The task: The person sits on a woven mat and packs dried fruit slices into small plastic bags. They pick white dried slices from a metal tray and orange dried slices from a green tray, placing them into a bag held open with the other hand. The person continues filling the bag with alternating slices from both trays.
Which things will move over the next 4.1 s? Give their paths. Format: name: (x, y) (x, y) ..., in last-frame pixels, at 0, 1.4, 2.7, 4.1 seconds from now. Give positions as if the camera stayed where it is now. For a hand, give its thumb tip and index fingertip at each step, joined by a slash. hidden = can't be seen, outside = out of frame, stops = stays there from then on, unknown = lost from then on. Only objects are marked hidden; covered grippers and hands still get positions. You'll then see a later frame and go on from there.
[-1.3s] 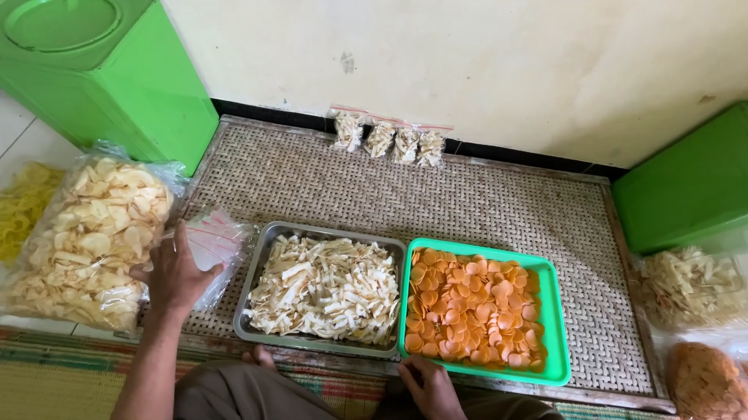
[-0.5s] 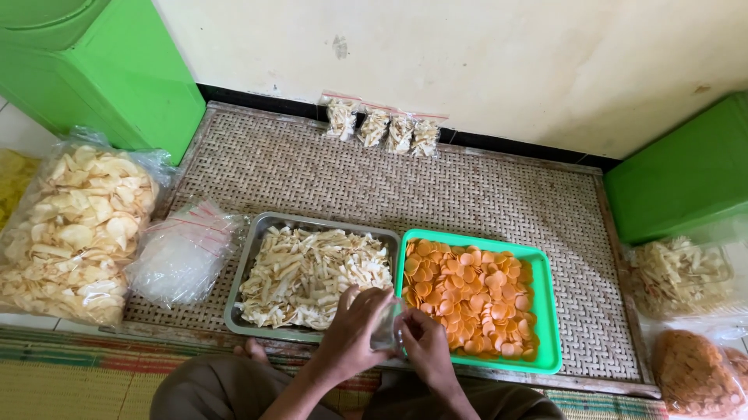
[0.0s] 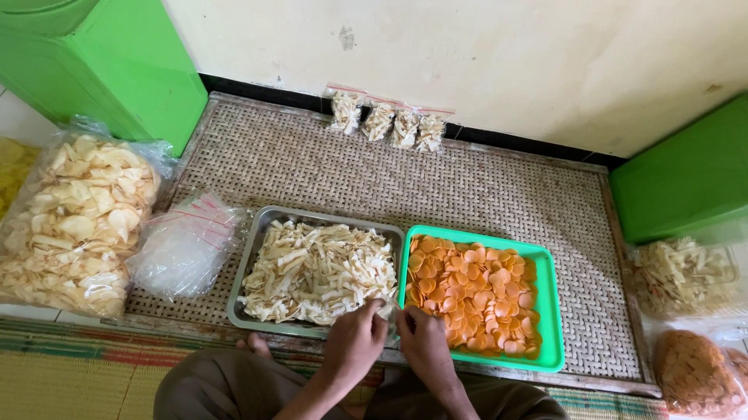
small clear zip bag: (390, 320) (354, 301) (367, 288) (387, 313)
left hand: (384, 316)/(386, 304) (329, 277)/(336, 274) (360, 270)/(363, 268) (383, 311)/(389, 296)
right hand: (397, 315)/(396, 326) (375, 286)/(379, 279) (388, 284)/(388, 280) (397, 314)/(387, 300)

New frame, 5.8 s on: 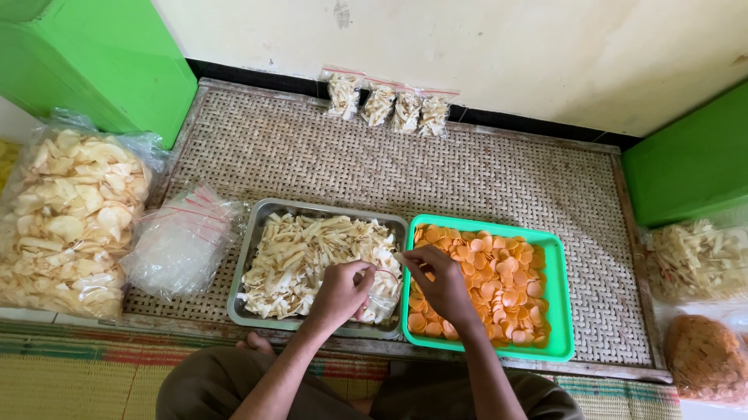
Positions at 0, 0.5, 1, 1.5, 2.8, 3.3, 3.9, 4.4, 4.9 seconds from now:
small clear zip bag: (381, 291) (381, 297) (372, 280) (341, 270) (362, 274) (364, 273) (370, 284) (344, 261) (343, 261)
left hand: (375, 273)/(378, 274) (382, 270)/(387, 274) (362, 260)/(367, 261) (330, 251)/(336, 249) (358, 251)/(364, 249) (357, 250)/(366, 247) (371, 270)/(378, 255) (330, 245)/(338, 240) (330, 247)/(338, 242)
right hand: (406, 263)/(398, 254) (389, 293)/(389, 281) (402, 277)/(402, 258) (390, 269)/(395, 251) (379, 267)/(377, 258) (383, 262)/(374, 260) (385, 270)/(384, 271) (405, 262)/(400, 244) (382, 264)/(378, 256)

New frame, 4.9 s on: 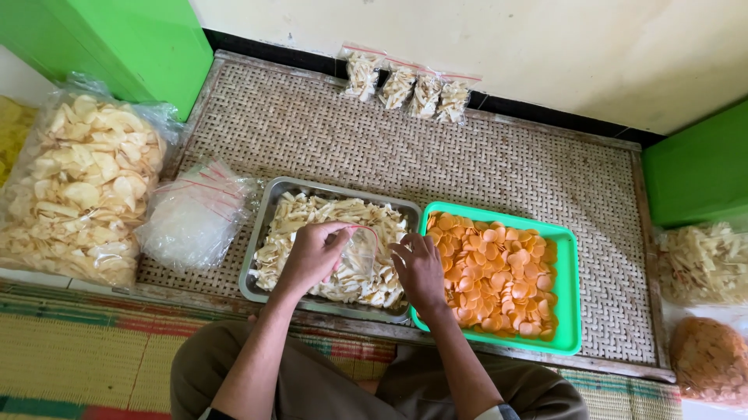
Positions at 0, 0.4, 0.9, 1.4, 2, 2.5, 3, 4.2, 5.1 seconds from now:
small clear zip bag: (358, 252) (366, 259) (377, 260) (376, 255) (379, 254) (348, 242) (349, 244) (369, 256) (378, 262)
left hand: (345, 237)/(353, 232) (356, 240)/(363, 236) (367, 238)/(375, 236) (364, 237)/(374, 236) (365, 236)/(374, 230) (331, 224)/(341, 216) (332, 225)/(343, 219) (358, 238)/(366, 234) (372, 241)/(380, 239)
right hand: (395, 257)/(391, 247) (397, 255)/(400, 253) (398, 246)/(400, 244) (383, 268)/(379, 249) (396, 268)/(397, 245) (363, 288)/(361, 267) (364, 269)/(367, 267) (417, 251)/(424, 241) (386, 252)/(387, 238)

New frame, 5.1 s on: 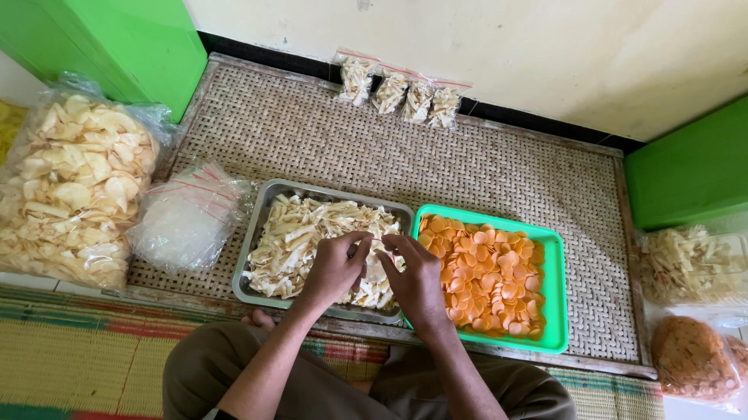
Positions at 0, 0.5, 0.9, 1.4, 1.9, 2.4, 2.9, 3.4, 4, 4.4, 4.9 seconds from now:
small clear zip bag: (373, 264) (361, 252) (356, 252) (362, 253) (370, 262) (366, 258) (365, 255) (354, 251) (350, 246) (357, 252) (369, 255)
white dried slice: hidden hidden hidden (399, 250) (375, 250) hidden hidden hidden hidden hidden hidden
left hand: (367, 244)/(375, 241) (345, 231)/(353, 229) (342, 232)/(351, 229) (347, 234)/(357, 231) (363, 238)/(369, 238) (359, 234)/(362, 236) (353, 234)/(359, 234) (342, 228)/(350, 227) (333, 230)/(341, 223) (345, 236)/(352, 230) (355, 238)/(362, 236)
right hand: (381, 254)/(381, 240) (400, 271)/(398, 252) (389, 273)/(387, 268) (412, 260)/(410, 256) (384, 256)/(383, 253) (379, 255)/(372, 239) (378, 235)/(379, 231) (399, 241)/(396, 235) (383, 273)/(385, 266) (391, 269)/(392, 266) (408, 258)/(408, 254)

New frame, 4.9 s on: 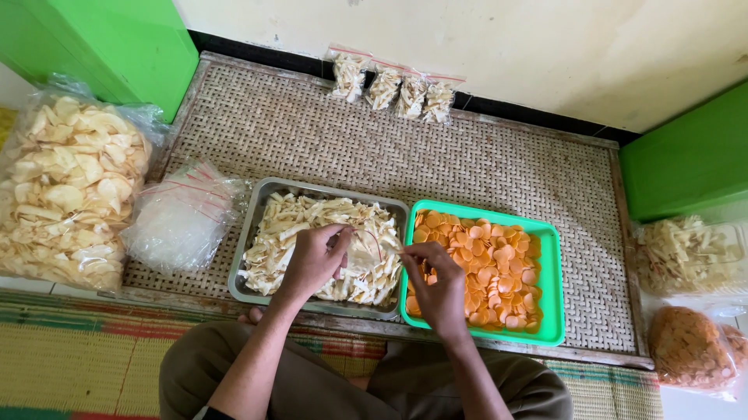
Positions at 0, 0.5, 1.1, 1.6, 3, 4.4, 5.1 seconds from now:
small clear zip bag: (363, 253) (370, 263) (374, 266) (370, 264) (358, 254) (357, 250) (371, 254)
left hand: (349, 236)/(356, 235) (368, 242)/(372, 242) (371, 247)/(379, 244) (365, 244)/(369, 239) (343, 237)/(349, 234) (339, 231)/(347, 228) (356, 235)/(364, 235)
right hand: (402, 255)/(402, 252) (378, 253)/(378, 251) (395, 271)/(372, 266) (377, 254)/(367, 253) (410, 246)/(409, 247) (389, 249)/(388, 247) (405, 248)/(402, 244)

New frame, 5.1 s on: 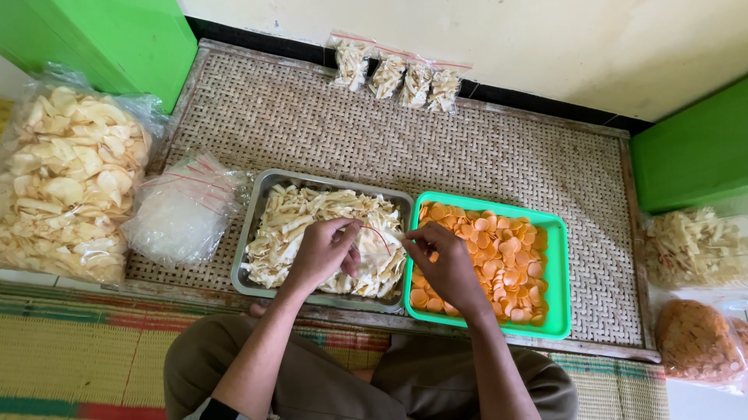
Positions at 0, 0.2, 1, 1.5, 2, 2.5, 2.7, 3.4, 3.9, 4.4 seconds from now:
small clear zip bag: (370, 250) (374, 252) (381, 258) (380, 265) (384, 267) (388, 266) (390, 263) (384, 259) (359, 230) (348, 224)
white dried slice: (397, 236) (382, 239) hidden hidden hidden hidden hidden hidden hidden hidden
left hand: (356, 230)/(364, 230) (359, 230)/(367, 229) (375, 234)/(384, 233) (365, 253)/(375, 246) (375, 257)/(379, 256) (383, 250)/(381, 253) (383, 250)/(381, 250) (372, 247)/(380, 239) (340, 216)/(345, 211) (328, 208)/(333, 203)
right hand: (406, 244)/(403, 239) (394, 245)/(394, 242) (385, 249)/(378, 248) (397, 259)/(400, 263) (412, 278)/(405, 284) (406, 259)/(395, 258) (402, 266)/(392, 253) (394, 254)/(390, 253) (396, 265)/(393, 251) (341, 273)/(337, 274)

